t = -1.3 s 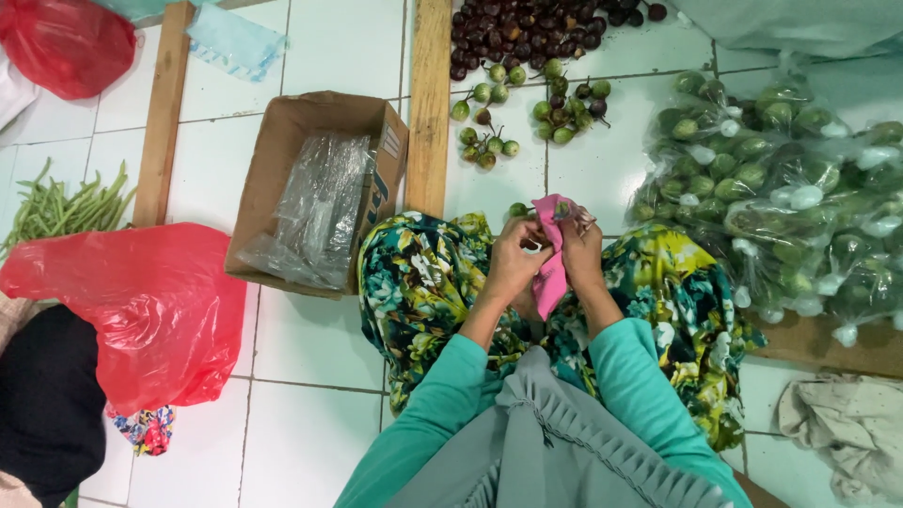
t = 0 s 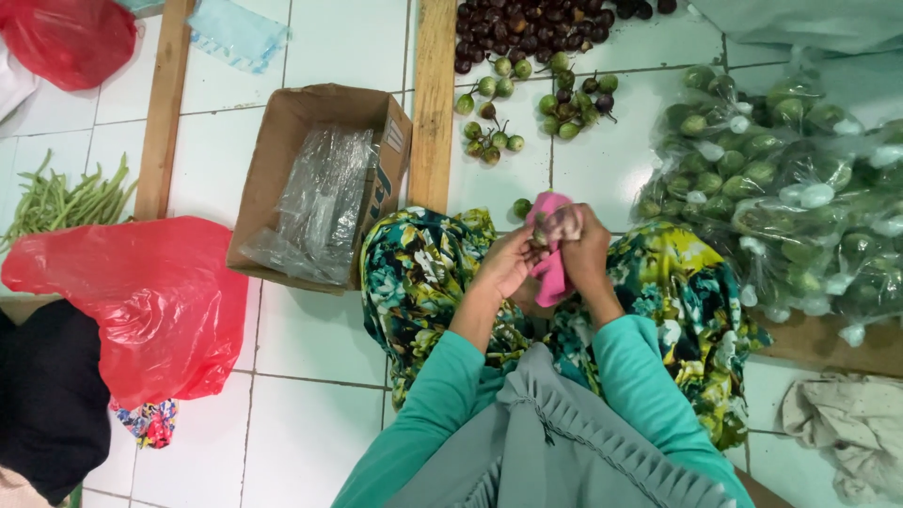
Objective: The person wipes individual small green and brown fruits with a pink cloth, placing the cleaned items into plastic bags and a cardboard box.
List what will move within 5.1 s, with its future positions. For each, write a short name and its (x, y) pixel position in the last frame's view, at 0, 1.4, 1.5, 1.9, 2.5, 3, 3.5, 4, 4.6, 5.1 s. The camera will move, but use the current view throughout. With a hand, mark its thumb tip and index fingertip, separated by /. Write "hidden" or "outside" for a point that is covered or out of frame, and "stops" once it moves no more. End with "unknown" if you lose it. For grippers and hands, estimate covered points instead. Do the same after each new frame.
pink cloth: (552, 247) (559, 247) (552, 248) (581, 232) (626, 219) (622, 218) (621, 212) (616, 214) (612, 214) (546, 257)
small green-brown fruit: (539, 237) hidden hidden (541, 239) (508, 226) (518, 233) (521, 231) (521, 231) (521, 231) hidden
small green fruit: (498, 140) (498, 140) (498, 140) (498, 140) (498, 140) (498, 140) (498, 140) (510, 154) (527, 174) (534, 242)
left hand: (534, 229)/(535, 229) (549, 234)/(554, 234) (548, 239)/(550, 241) (538, 228)/(540, 239) (514, 233)/(503, 219) (522, 237)/(515, 221) (500, 190)/(501, 175) (506, 149)/(498, 133) (532, 183)/(520, 169) (541, 261)/(529, 241)
right hand: (569, 211)/(562, 217) (583, 214)/(581, 220) (564, 223)/(565, 229) (584, 211)/(605, 206) (656, 187)/(651, 190) (643, 186)/(640, 188) (641, 183)/(642, 178) (633, 192)/(632, 185) (636, 191)/(634, 191) (553, 245)/(549, 229)

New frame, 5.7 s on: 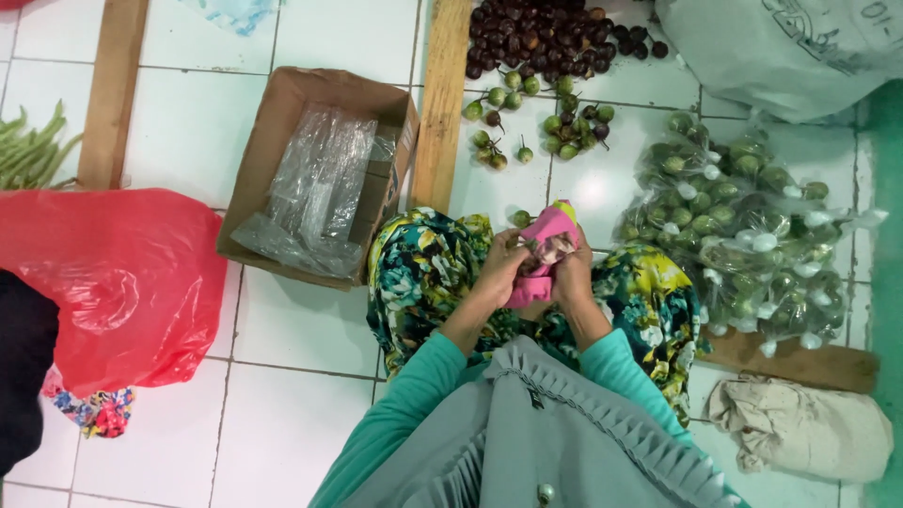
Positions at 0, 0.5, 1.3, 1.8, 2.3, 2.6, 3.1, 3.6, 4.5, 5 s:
pink cloth: (545, 254) (545, 257) (536, 252) (515, 261) (521, 260) (511, 271) (507, 279) (516, 269) (548, 256) (564, 256)
left hand: (544, 248)/(526, 228) (546, 252)/(525, 234) (538, 264)/(513, 217) (525, 268)/(496, 216) (520, 268)/(496, 219) (513, 276)/(493, 228) (512, 292)/(486, 238) (524, 286)/(495, 229) (532, 263)/(505, 215) (530, 246)/(530, 242)
right hand: (553, 238)/(560, 222) (559, 244)/(556, 245) (544, 236)/(539, 232) (526, 253)/(527, 249) (528, 253)/(529, 245) (525, 267)/(525, 256) (524, 275)/(519, 265) (532, 267)/(528, 260) (557, 242)/(552, 244) (583, 234)/(589, 225)

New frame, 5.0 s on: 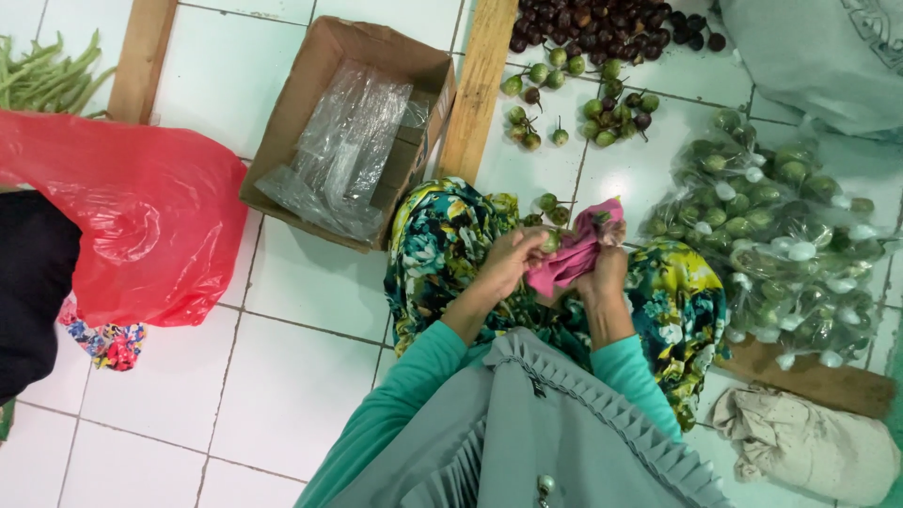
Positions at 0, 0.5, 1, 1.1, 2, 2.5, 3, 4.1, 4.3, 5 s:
pink cloth: (578, 247) (537, 259) (558, 246) (554, 248) (619, 204) (626, 213) (632, 233) (616, 244) (641, 254) (590, 255)
small green fruit: (547, 243) hidden hidden hidden (513, 226) hidden hidden (522, 205) stops
small green fruit with stem: (560, 137) (560, 137) (560, 137) (560, 137) (560, 137) (560, 137) hidden (593, 243) (593, 232) (581, 240)
left hand: (546, 233)/(546, 229) (531, 239)/(534, 251) (544, 234)/(549, 231) (544, 236)/(548, 233) (530, 228)/(521, 218) (524, 218)/(527, 209) (558, 151)/(564, 137) (591, 239)/(596, 235) (594, 239)/(595, 223) (593, 259)/(575, 208)
right hand: (601, 227)/(608, 218) (543, 254)/(540, 232) (570, 250)/(576, 249) (566, 250)/(569, 249) (638, 197)/(631, 181) (643, 199)/(641, 186) (654, 228)/(653, 218) (619, 254)/(622, 244) (630, 264)/(635, 242) (612, 264)/(619, 262)

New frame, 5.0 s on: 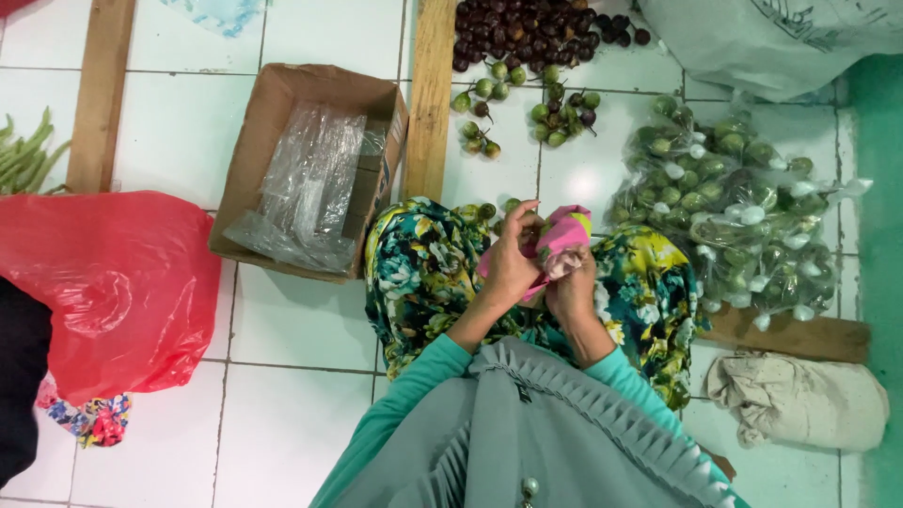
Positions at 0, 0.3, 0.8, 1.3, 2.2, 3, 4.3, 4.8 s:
pink cloth: (556, 247) (568, 249) (561, 241) (538, 264) (528, 267) (526, 276) (538, 267) (537, 269)
small green fruit with stem: (543, 233) (537, 238) (532, 240) (527, 240) (520, 240) (525, 243) hidden hidden
left hand: (556, 249)/(530, 203) (541, 248)/(514, 204) (539, 254)/(511, 212) (529, 255)/(509, 212) (522, 251)/(509, 215) (520, 254)/(506, 217) (534, 268)/(518, 221) (545, 269)/(525, 213)
right hand: (577, 252)/(583, 248) (584, 241)/(582, 242) (579, 234)/(580, 248) (538, 270)/(535, 234) (528, 267)/(540, 252) (525, 275)/(536, 266) (535, 252)/(539, 241) (535, 258)/(543, 247)

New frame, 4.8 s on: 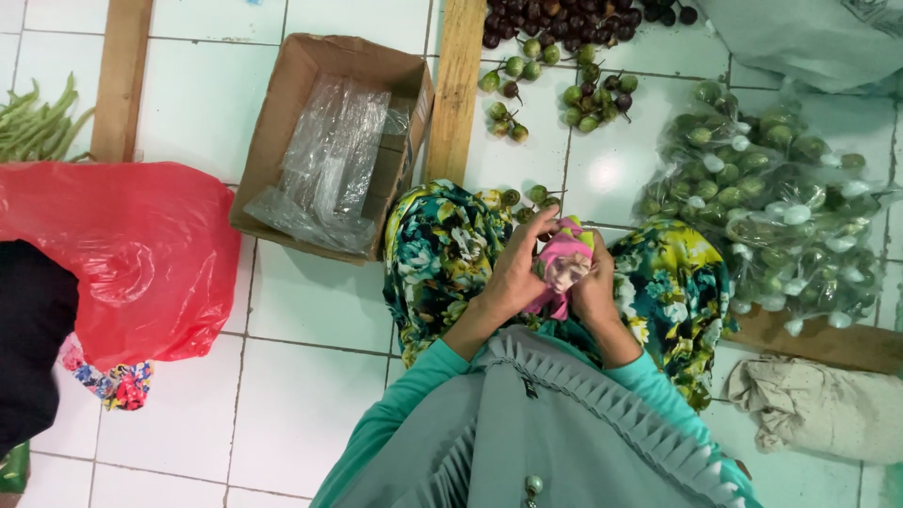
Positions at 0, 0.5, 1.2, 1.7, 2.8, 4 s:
pink cloth: (563, 262) (595, 248) (593, 247) (588, 264) (565, 283) (560, 266)
small green fruit with stem: hidden (556, 248) (552, 246) (547, 249) (559, 248) (539, 255)
left hand: (572, 263)/(556, 205) (554, 261)/(549, 203) (552, 261)/(539, 205) (553, 266)/(544, 237) (556, 261)/(551, 211) (551, 264)/(539, 211)
right hand: (562, 251)/(571, 240) (557, 261)/(554, 246) (580, 261)/(588, 224) (607, 245)/(618, 219) (576, 246)/(571, 248) (552, 253)/(552, 236)

